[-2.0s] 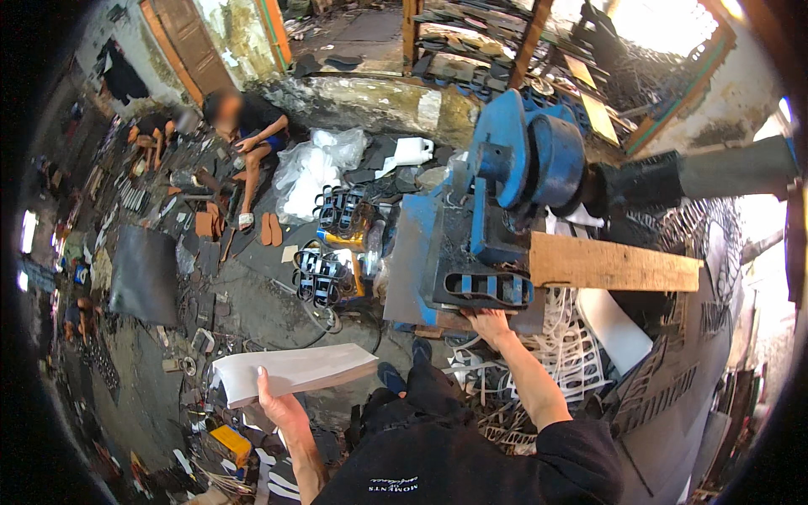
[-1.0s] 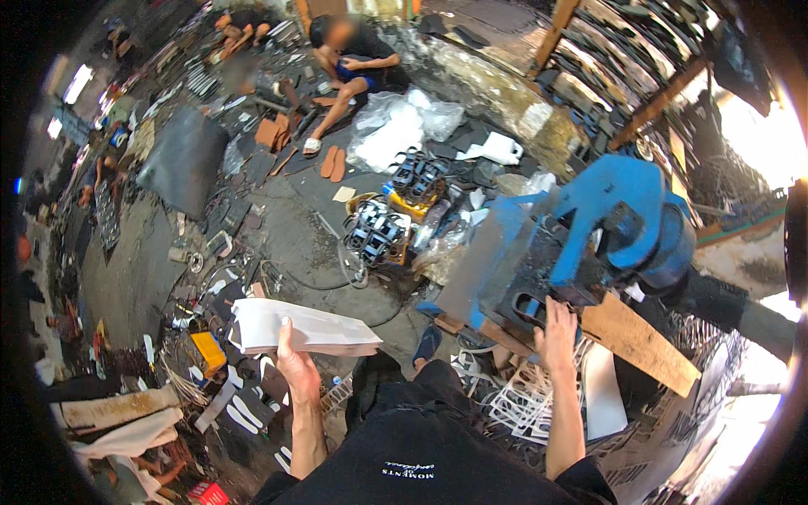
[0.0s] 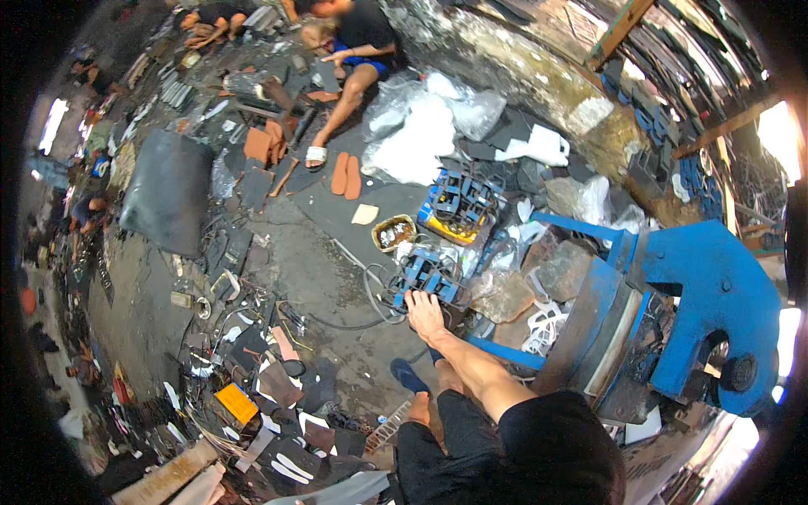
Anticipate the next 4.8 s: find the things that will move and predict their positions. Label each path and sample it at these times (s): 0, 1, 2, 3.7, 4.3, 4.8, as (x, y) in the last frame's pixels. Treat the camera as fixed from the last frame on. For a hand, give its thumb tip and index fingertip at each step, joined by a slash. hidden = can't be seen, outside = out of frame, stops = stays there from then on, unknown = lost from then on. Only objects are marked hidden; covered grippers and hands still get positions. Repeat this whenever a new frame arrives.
long white sheet strip: (331, 490) hidden (361, 424) (622, 491) (613, 471) (638, 476)
small dark oval cutting die: hidden hidden (494, 292) outside (619, 492) outside
left hand: (300, 498)/(297, 497) (407, 374)/(393, 375) (361, 429)/(338, 416) outside/(632, 472) (608, 488)/(615, 467) outside/(627, 481)
right hand: (410, 312)/(409, 292) (456, 265)/(454, 254) (495, 291)/(500, 297) outside/(641, 498) (597, 502)/(643, 477) outside/(655, 499)

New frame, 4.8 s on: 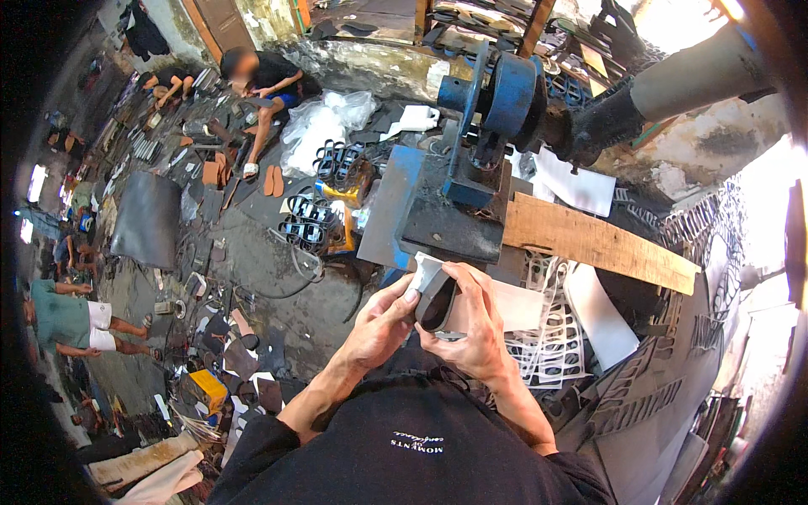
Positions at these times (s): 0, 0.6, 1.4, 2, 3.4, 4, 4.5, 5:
long white sheet strip: (490, 300) (450, 292) (498, 296) (509, 270) (540, 243) (555, 256) (530, 238) (522, 235)
small dark oval cutting die: (436, 299) (396, 278) (436, 274) hidden hidden hidden hidden hidden
long metal press lever: (663, 86) (663, 86) (663, 86) (663, 86) outside (575, 249) (614, 212) (675, 141)
left hand: (412, 291)/(428, 272) (386, 284)/(401, 254) (425, 274)/(430, 270) (437, 270)/(433, 257) (424, 254)/(430, 244) (390, 236)/(396, 229) (418, 249)/(429, 216) (413, 254)/(409, 218)
right hand: (427, 327)/(451, 266) (415, 337)/(442, 299) (500, 309)/(504, 306) (508, 281)/(513, 282) unknown

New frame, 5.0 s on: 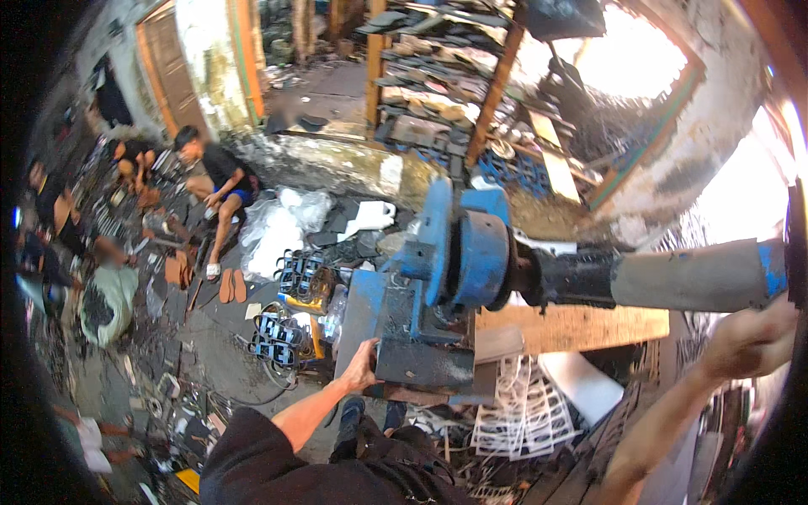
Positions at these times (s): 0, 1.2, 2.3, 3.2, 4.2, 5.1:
long white sheet strip: (492, 345) (379, 362) (363, 379) (369, 368) (362, 395) (483, 357)
small dark oval cutting die: hidden (386, 389) (320, 403) (390, 410) (330, 392) hidden
left hand: (386, 376)/(377, 340) (366, 366)/(368, 360) outside (370, 368)/(369, 368) (327, 395)/(332, 390) (373, 351)/(368, 344)
right hand: (774, 247)/(772, 243) (379, 394)/(388, 376) (318, 411)/(319, 403) (380, 427)/(397, 392) (334, 408)/(325, 374) (488, 368)/(487, 369)

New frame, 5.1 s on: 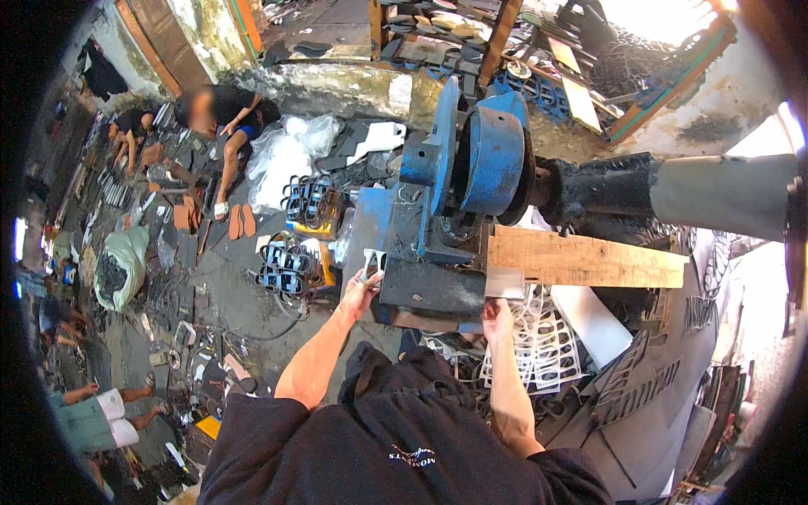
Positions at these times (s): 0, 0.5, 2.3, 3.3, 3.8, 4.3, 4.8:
long white sheet strip: (495, 283) (498, 280) (476, 303) (510, 289) (327, 303) (286, 322) (292, 328)
long metal press lever: (688, 192) (688, 192) (614, 309) (670, 231) (692, 187) stops
left hand: (380, 275)/(376, 268) (384, 278)/(379, 271) (356, 328)/(359, 326) (399, 282)/(392, 271) (350, 294)/(353, 293) (358, 299)/(358, 297) (356, 285)/(360, 282)
right hand: (500, 296)/(499, 297) (497, 289)/(502, 292) (679, 482)/(704, 479) unknown

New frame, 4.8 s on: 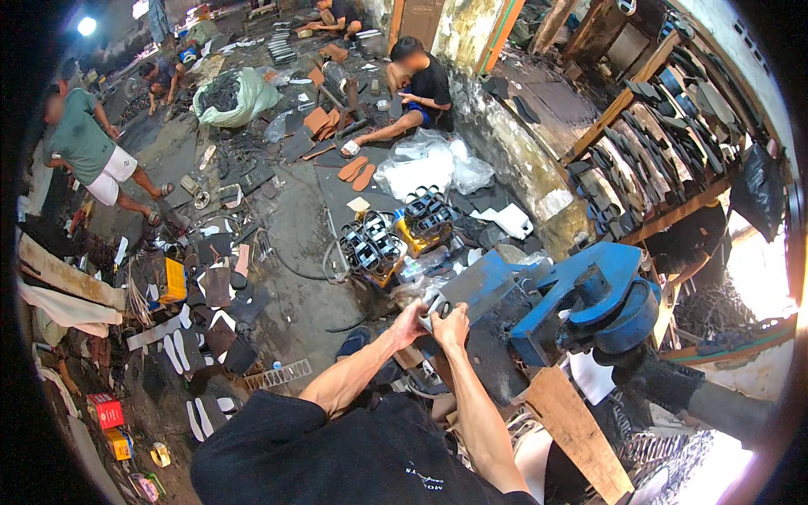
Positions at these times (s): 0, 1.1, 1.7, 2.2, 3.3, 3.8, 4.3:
long white sheet strip: (436, 309) (427, 285) (456, 303) (454, 327) (536, 393) (562, 398) (554, 388)
small dark oval cutting die: (442, 313) (444, 315) (441, 311) (426, 319) hidden hidden hidden
long metal press lever: (713, 401) (713, 401) (713, 401) (713, 401) (713, 401) (713, 401) (615, 451)
left hand: (428, 310)/(432, 310) (438, 302)/(442, 311) (438, 307)/(439, 303) (431, 308)/(427, 312) (469, 304)/(457, 321) (461, 303)/(458, 321) (427, 303)/(429, 308)
right hand: (434, 311)/(459, 304) (431, 316)/(451, 313) (410, 340)/(430, 328) (482, 407)/(478, 406) (524, 418)/(525, 421) unknown

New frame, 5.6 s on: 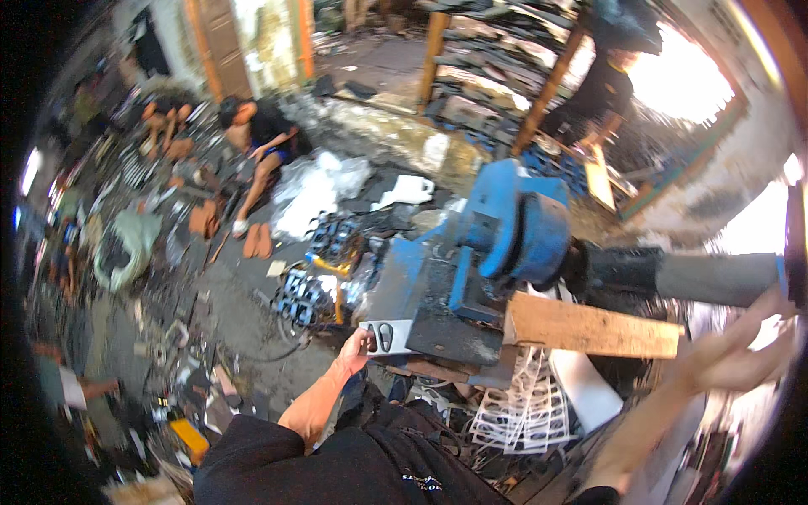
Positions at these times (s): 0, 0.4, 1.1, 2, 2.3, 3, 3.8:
long white sheet strip: (399, 337) (417, 352) (386, 342) (399, 335) (399, 335) (398, 326) (392, 331)
small dark oval cutting die: (385, 336) (383, 352) (362, 353) (308, 385) (353, 383) (427, 374) (380, 338)
left hand: (371, 332)/(371, 332) (381, 337)/(386, 344) (349, 346)/(356, 340) (232, 503)/(241, 504) (298, 392)/(304, 390) (377, 334)/(375, 332) (369, 343)/(371, 334)
right hand: (766, 277)/(765, 284) (379, 357)/(390, 340) (352, 357)/(355, 341) (307, 397)/(303, 376) (355, 390)/(349, 375) (418, 389)/(433, 354) (379, 352)/(377, 318)

